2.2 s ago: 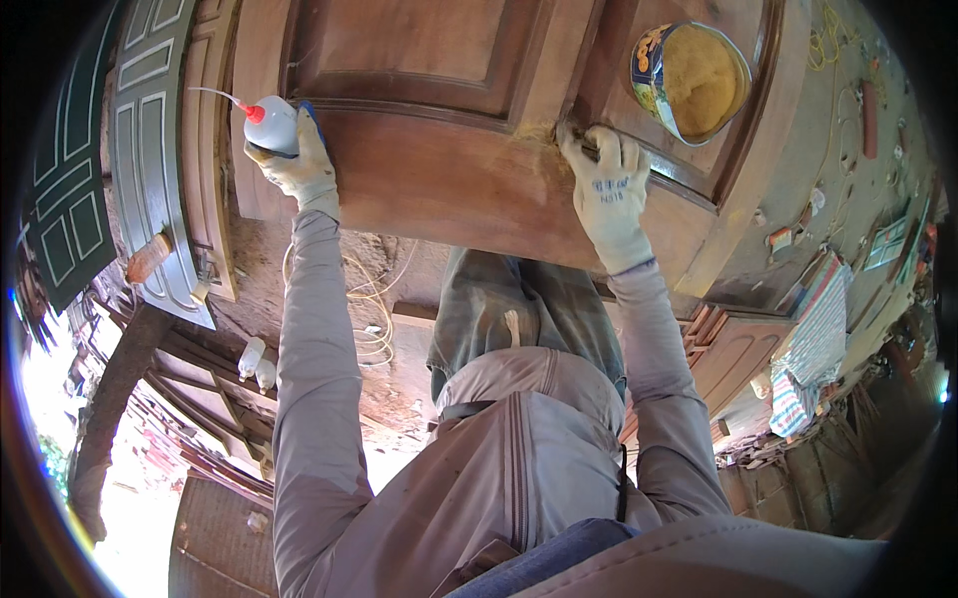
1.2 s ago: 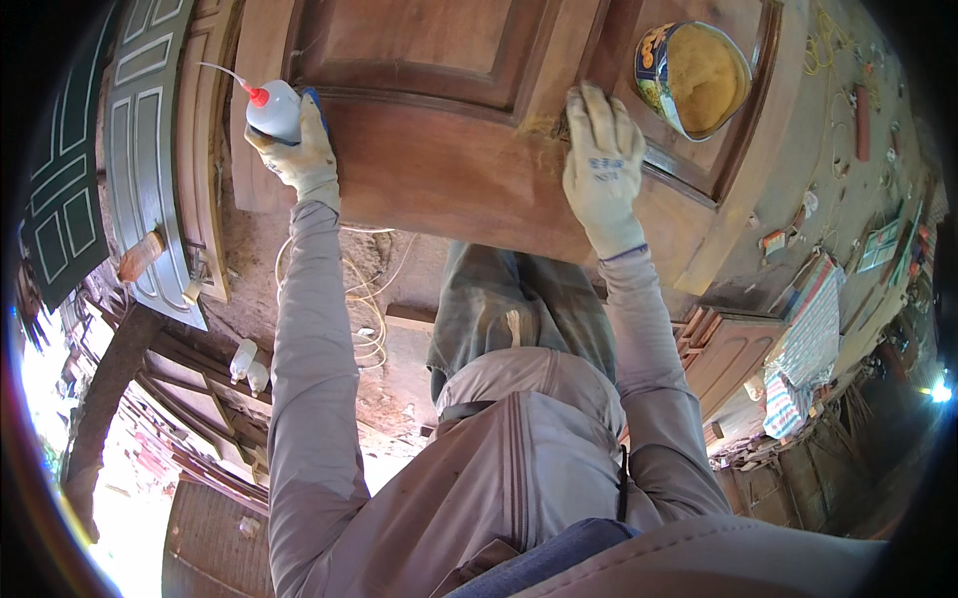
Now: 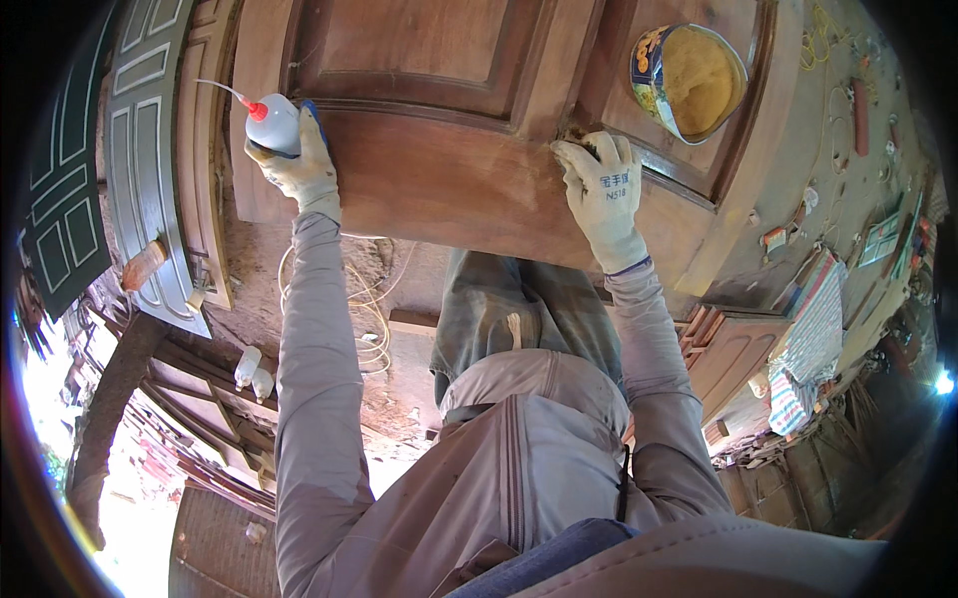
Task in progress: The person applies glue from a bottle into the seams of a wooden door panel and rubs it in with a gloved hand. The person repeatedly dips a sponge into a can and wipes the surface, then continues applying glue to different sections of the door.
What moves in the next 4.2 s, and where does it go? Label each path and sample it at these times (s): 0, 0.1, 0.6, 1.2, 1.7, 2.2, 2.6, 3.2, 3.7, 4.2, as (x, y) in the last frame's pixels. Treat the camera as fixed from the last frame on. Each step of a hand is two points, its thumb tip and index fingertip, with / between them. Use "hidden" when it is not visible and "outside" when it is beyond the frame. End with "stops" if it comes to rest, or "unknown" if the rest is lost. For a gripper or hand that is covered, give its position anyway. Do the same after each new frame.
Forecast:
white glue bottle with red cap and long thin nozzle: (272, 126) (271, 125) (270, 126) (276, 126) (382, 181) (616, 247) (649, 245) (651, 242) (631, 232) (629, 227)
left hand: (310, 105)/(261, 118) (309, 105)/(261, 118) (309, 106)/(262, 119) (311, 108)/(263, 121) (402, 178)/(354, 160) (577, 286)/(576, 212) (564, 187)/(545, 139) (587, 234)/(578, 189) (425, 183)/(400, 153) (422, 177)/(395, 145)
right hand: (572, 164)/(563, 147) (576, 163)/(567, 147) (606, 166)/(600, 146) (585, 168)/(579, 148) (579, 189)/(588, 164) (593, 264)/(618, 220) (623, 257)/(653, 220) (619, 254)/(656, 219) (615, 245)/(650, 204) (614, 242)/(647, 196)

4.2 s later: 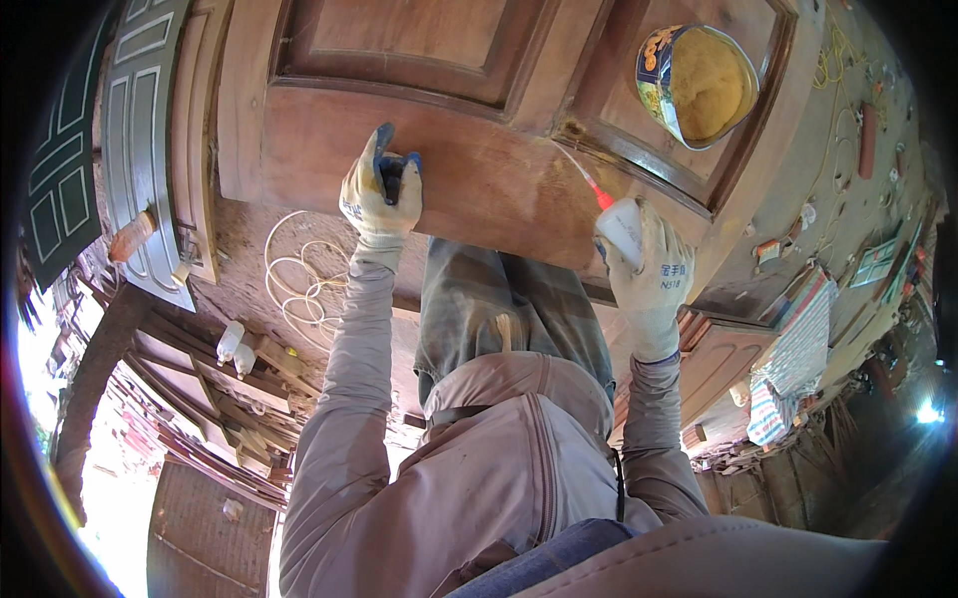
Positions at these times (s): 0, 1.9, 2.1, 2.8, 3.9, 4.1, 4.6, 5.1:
white glue bottle with red cap and long thin nozzle: (621, 229) (630, 229) (631, 232) (648, 234) (670, 265) (677, 307) (714, 273) (658, 163)
left hand: (411, 161)/(385, 126) (415, 165)/(389, 132) (415, 168)/(389, 134) (507, 161)/(473, 103) (601, 99)/(598, 86) (690, 82)/(685, 79) (672, 73)/(668, 71) (311, 146)/(299, 140)
right hand: (605, 242)/(643, 198) (620, 242)/(651, 200) (620, 246)/(652, 205) (624, 246)/(668, 205) (642, 266)/(679, 243) (653, 305)/(690, 291) (699, 283)/(719, 272) (631, 187)/(669, 134)

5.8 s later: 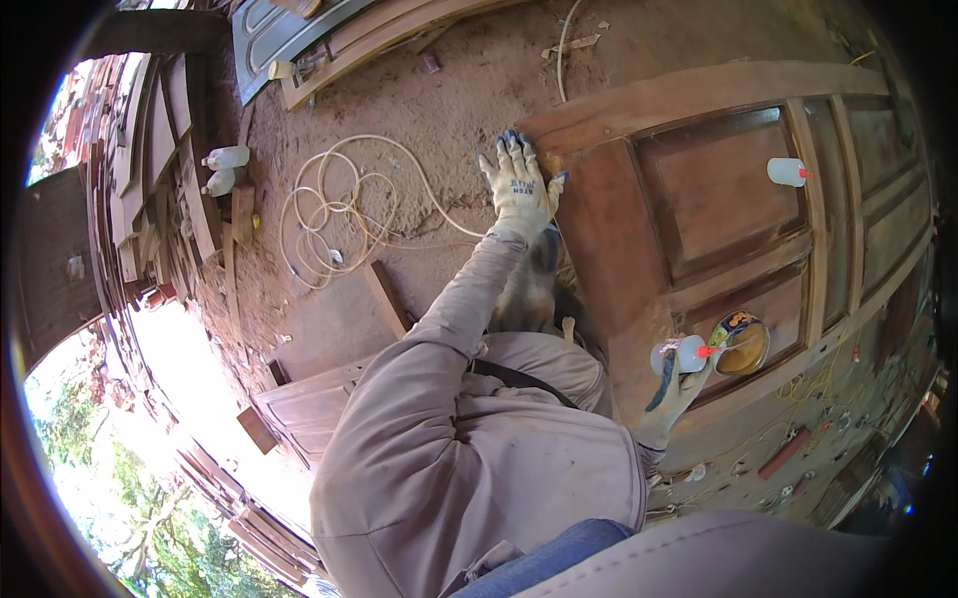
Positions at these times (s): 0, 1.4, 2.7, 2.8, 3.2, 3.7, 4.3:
white glue bottle with red cap and long thin nozzle: (689, 354) (665, 342) (671, 329) (671, 329) (667, 317) (658, 315) (656, 312)
left hand: (558, 178)/(519, 139) (597, 219)/(585, 164) (572, 196)/(570, 144) (561, 179)/(554, 128) (558, 208)/(567, 156) (571, 219)/(585, 166) (573, 259)/(615, 217)
right hand: (670, 354)/(701, 344) (647, 338)/(679, 330) (653, 326)/(683, 317) (653, 326)/(681, 317) (651, 317)/(680, 307) (642, 316)/(669, 305) (632, 315)/(669, 301)

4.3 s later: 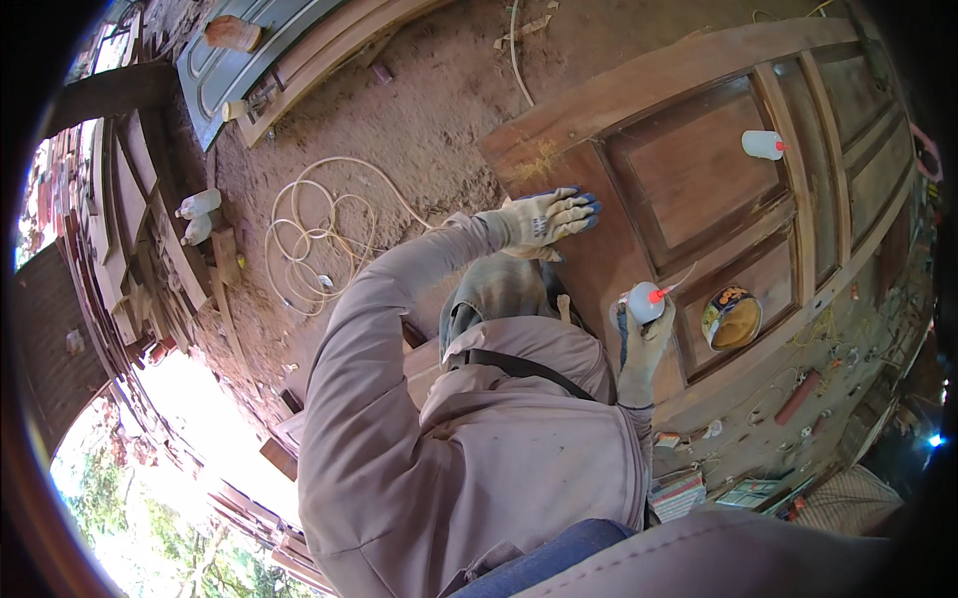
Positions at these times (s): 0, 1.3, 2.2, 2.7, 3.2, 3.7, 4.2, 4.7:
white glue bottle with red cap and long thin nozzle: (645, 302) (641, 291) (621, 235) (569, 213) (562, 210) (562, 211) (575, 209) (580, 243)
left hand: (556, 260)/(592, 213) (590, 251)/(608, 200) (555, 168)/(530, 132) (472, 269)/(463, 266) (457, 265)/(453, 265) (461, 270)/(459, 272) stops
right hand: (622, 308)/(656, 289) (622, 297)/(647, 279) (598, 244)/(631, 217) (556, 224)/(576, 188) (551, 222)/(569, 184) (550, 224)/(569, 186) (560, 220)/(582, 184) (570, 253)/(588, 215)

